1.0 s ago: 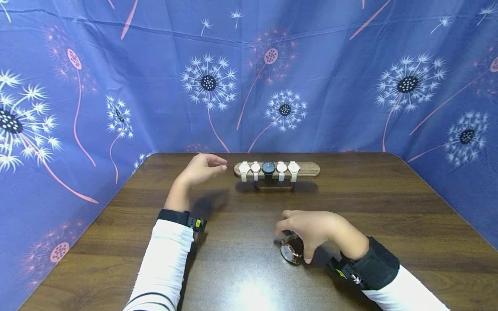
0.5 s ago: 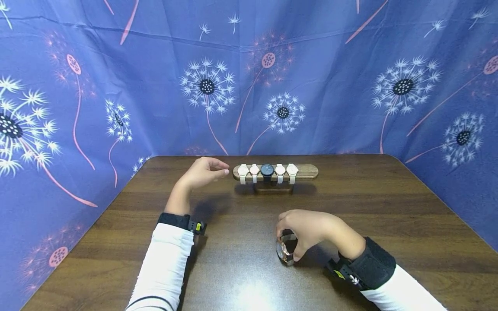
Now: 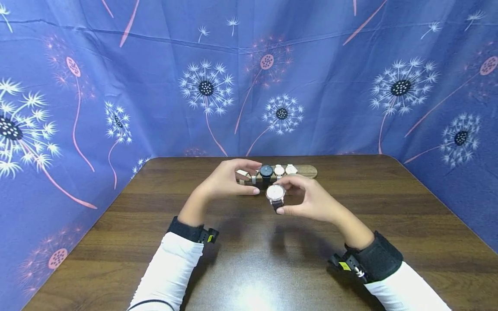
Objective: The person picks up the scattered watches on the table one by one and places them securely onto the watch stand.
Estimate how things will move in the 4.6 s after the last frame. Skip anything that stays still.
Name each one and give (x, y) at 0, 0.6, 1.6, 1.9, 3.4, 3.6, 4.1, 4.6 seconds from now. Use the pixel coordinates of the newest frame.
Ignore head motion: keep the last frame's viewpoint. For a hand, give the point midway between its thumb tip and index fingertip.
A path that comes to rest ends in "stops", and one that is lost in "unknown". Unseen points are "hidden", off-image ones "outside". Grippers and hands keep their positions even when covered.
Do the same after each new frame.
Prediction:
white-faced watch with dark strap: (275, 196) (288, 177) (307, 164) (327, 157) (308, 171) stops
left hand: (264, 179) (287, 186) (254, 164) (239, 162) (240, 172) stops
right hand: (281, 200) (291, 180) (313, 165) (333, 158) (312, 171) stops

